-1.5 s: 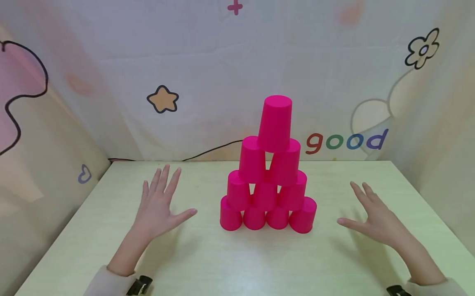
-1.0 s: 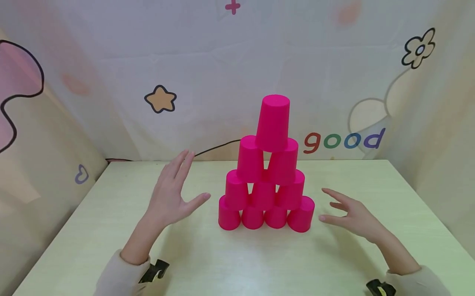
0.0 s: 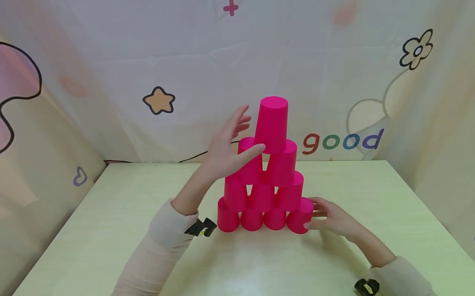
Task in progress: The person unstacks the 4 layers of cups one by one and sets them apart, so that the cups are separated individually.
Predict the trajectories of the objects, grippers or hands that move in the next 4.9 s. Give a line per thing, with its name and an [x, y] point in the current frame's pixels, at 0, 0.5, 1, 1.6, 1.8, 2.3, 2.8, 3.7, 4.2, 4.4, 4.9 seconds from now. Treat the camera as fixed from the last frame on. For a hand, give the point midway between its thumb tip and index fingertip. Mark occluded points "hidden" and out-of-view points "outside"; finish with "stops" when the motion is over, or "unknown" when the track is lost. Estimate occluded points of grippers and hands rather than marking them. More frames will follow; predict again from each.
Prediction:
pink plastic cup: [272, 124] [272, 124] [273, 125] [232, 123] [213, 132] [185, 156] [178, 175] [175, 199] stops
left hand: [257, 128] [269, 121] [273, 123] [234, 123] [217, 129] [192, 149] [188, 170] [185, 191] [185, 191] [186, 185] [200, 170]

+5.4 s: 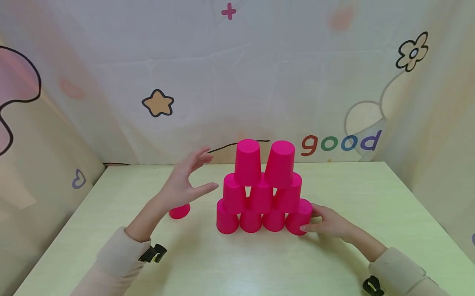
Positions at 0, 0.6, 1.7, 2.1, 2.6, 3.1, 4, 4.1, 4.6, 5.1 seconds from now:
pink plastic cup: [248, 163] [248, 163] [243, 161] [230, 161] [204, 166] [184, 169] [153, 178] [151, 179] [141, 184] [147, 193]
left hand: [218, 165] [244, 158] [247, 158] [232, 160] [209, 163] [189, 166] [160, 172] [158, 172] [150, 176] [154, 185]

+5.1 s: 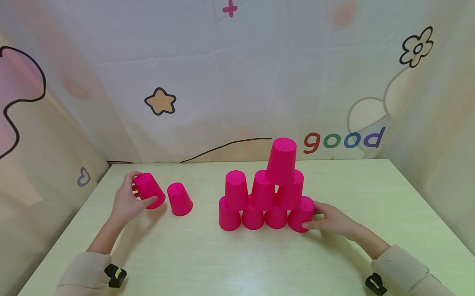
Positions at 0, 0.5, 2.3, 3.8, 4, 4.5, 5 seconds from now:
pink plastic cup: [150, 191] [162, 197] stops
pink plastic cup: [281, 161] [281, 161] [281, 161] [277, 163] [269, 166] [240, 166] [207, 168]
left hand: [157, 183] [163, 190] [234, 154] [281, 158] [273, 162] [245, 164] [212, 165]

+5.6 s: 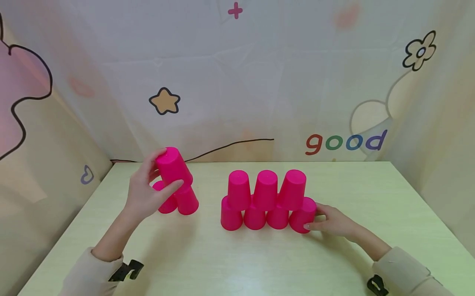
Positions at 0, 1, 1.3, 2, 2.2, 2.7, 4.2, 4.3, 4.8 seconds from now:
pink plastic cup: [174, 170] [139, 170] [136, 172] [134, 180] [136, 184] [143, 195] stops
left hand: [181, 165] [147, 164] [144, 166] [143, 172] [145, 175] [152, 185] [202, 165] [210, 168] [239, 175]

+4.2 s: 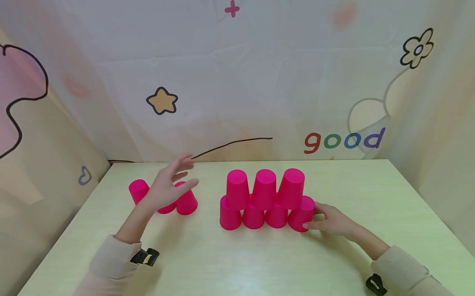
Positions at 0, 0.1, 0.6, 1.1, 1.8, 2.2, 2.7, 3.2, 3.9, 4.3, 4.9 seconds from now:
pink plastic cup: [237, 190] [237, 190] [237, 190] [238, 190] [207, 180] [205, 188] [205, 194] [207, 196] [211, 192] stops
left hand: [200, 165] [209, 168] [237, 174] [243, 178] [213, 169] [211, 176] [212, 182] [212, 185] [225, 178] [248, 180] [268, 181]

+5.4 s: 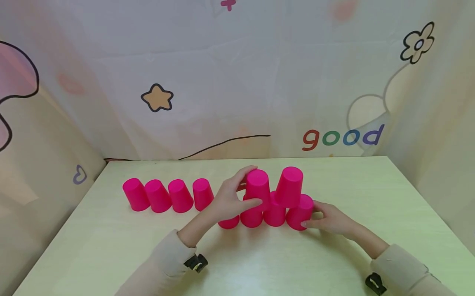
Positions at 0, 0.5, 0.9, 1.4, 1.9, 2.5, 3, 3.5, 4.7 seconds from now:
pink plastic cup: [258, 190] [236, 192] [208, 193] [163, 195] [145, 203] [140, 213] [144, 218] stops
left hand: [261, 182] [239, 184] [212, 186] [170, 187] [153, 193] [148, 203] [147, 195] [181, 183] [286, 179]

